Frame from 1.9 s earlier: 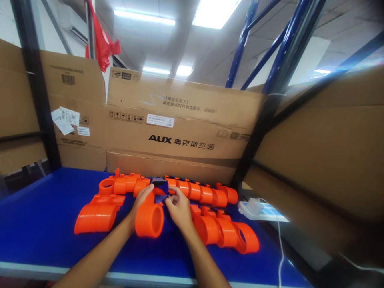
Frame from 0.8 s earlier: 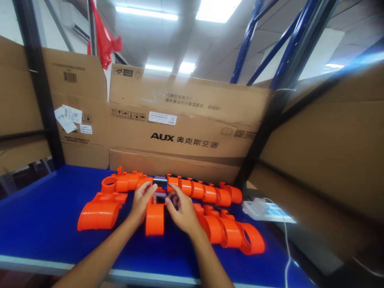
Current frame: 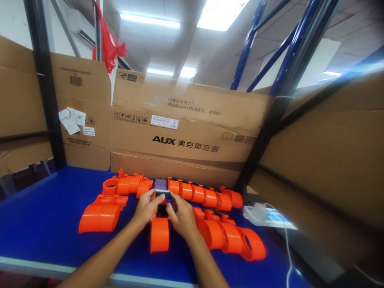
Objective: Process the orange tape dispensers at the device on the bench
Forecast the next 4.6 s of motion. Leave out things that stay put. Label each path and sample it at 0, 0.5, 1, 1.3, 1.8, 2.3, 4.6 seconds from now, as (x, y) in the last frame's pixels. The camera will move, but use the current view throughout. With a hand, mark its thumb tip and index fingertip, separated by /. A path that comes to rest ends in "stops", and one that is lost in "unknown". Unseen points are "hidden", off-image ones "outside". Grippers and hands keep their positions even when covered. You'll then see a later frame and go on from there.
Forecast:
small dark blue plastic flap: (167, 199) (167, 198) (168, 199) (168, 200) (169, 200) (179, 198) hidden
right hand: (170, 203)/(168, 192) (169, 203)/(168, 190) (171, 204)/(167, 189) (171, 205)/(167, 190) (169, 203)/(168, 190) (178, 198)/(173, 193) (165, 204)/(163, 201)

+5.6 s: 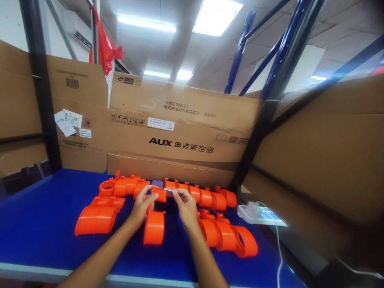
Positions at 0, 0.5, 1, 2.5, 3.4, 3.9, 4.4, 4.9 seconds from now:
orange tape dispenser: (154, 221) (144, 214) (135, 207) (140, 209) (159, 189) (88, 169) (91, 188) (87, 191)
right hand: (174, 192)/(173, 192) (172, 194)/(172, 194) (150, 219)/(151, 219) (154, 191)/(155, 193) (160, 208)/(165, 183) (173, 194)/(174, 176) (171, 193)/(170, 181) (170, 191)/(172, 176)

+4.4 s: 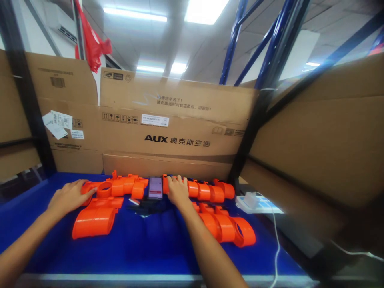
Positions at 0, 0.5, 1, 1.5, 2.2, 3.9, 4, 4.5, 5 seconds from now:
orange tape dispenser: (167, 185) (167, 180) (163, 171) (151, 189) (157, 210) hidden (141, 207) (148, 216) (156, 225)
small dark blue plastic flap: hidden hidden (164, 156) (153, 168) hidden hidden (153, 178) (158, 192) (164, 196)
left hand: (94, 184)/(87, 179) (129, 184)/(131, 175) (152, 179)/(149, 169) (148, 181)/(148, 177) (156, 186)/(157, 190) unknown
right hand: (169, 189)/(168, 178) (169, 187)/(169, 173) (166, 184)/(166, 168) (159, 201)/(157, 181) (165, 190)/(164, 193) (170, 195)/(166, 191) (170, 199)/(166, 197) (165, 197)/(165, 188) (166, 198)/(164, 186)

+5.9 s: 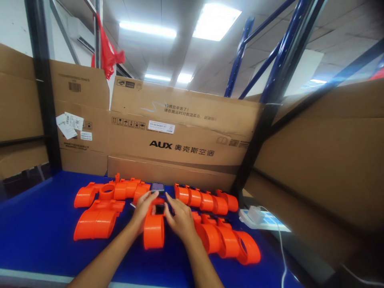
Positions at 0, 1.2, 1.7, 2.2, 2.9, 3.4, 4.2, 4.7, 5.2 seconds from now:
orange tape dispenser: (154, 226) (154, 231) (149, 230) (151, 227) (152, 230) (143, 217) (154, 235) (159, 230) (157, 228)
small dark blue plastic flap: (166, 203) (168, 203) (181, 199) (177, 204) hidden hidden hidden hidden hidden
left hand: (158, 192)/(158, 195) (160, 194)/(161, 199) (155, 191)/(158, 198) (156, 191)/(156, 196) (158, 192)/(159, 198) (147, 185)/(150, 188) (163, 197)/(162, 194) (165, 200)/(165, 195) (162, 197)/(162, 192)
right hand: (167, 205)/(165, 191) (167, 205)/(167, 194) (180, 197)/(174, 196) (177, 204)/(173, 196) (170, 201)/(167, 194) (166, 207)/(163, 204) (167, 200)/(165, 195) (172, 195)/(170, 194) (174, 195)/(174, 195)

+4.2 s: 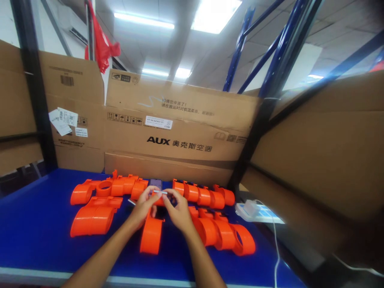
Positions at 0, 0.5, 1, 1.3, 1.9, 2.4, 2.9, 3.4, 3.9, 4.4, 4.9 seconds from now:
orange tape dispenser: (152, 230) (157, 225) (153, 223) (138, 213) (122, 202) (138, 202) (164, 177) (165, 185) stops
orange tape dispenser: (178, 188) (178, 188) (178, 188) (178, 188) (178, 188) (178, 188) (178, 188) (178, 188) (178, 188) (174, 188) (174, 173)
thin metal blade: (161, 193) (164, 189) (166, 189) (177, 185) hidden hidden hidden hidden hidden hidden hidden
left hand: (161, 192)/(160, 190) (163, 196)/(163, 190) (160, 193)/(160, 187) (144, 182)/(144, 189) (125, 177)/(128, 186) (135, 179)/(135, 178) (138, 178)/(144, 176) (143, 181)/(147, 181) (144, 181)/(148, 182) (144, 182)/(148, 183) (148, 183)/(152, 184)
right hand: (165, 195)/(163, 190) (170, 191)/(168, 189) (172, 190)/(172, 190) (181, 187)/(179, 187) (145, 197)/(143, 198) (140, 219)/(142, 190) (165, 180)/(169, 171) (163, 183)/(168, 181) (173, 178)/(179, 176) (176, 183)/(180, 181) (179, 168)/(187, 167)

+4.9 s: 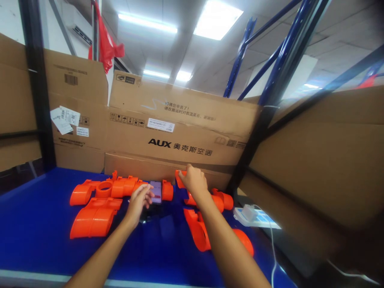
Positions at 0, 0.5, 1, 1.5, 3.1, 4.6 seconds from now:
orange tape dispenser: (182, 179) (156, 192) (154, 209) (158, 215) (148, 214) (154, 221)
left hand: (149, 186)/(152, 186) (149, 183)/(155, 186) (154, 188)/(155, 187) (157, 190)/(158, 188) (150, 187)/(151, 192) (154, 189)/(153, 196)
right hand: (180, 171)/(187, 170) (153, 190)/(160, 185) (166, 188)/(165, 195) (166, 196)/(167, 201) (168, 202)/(165, 200) (164, 202)/(161, 190)

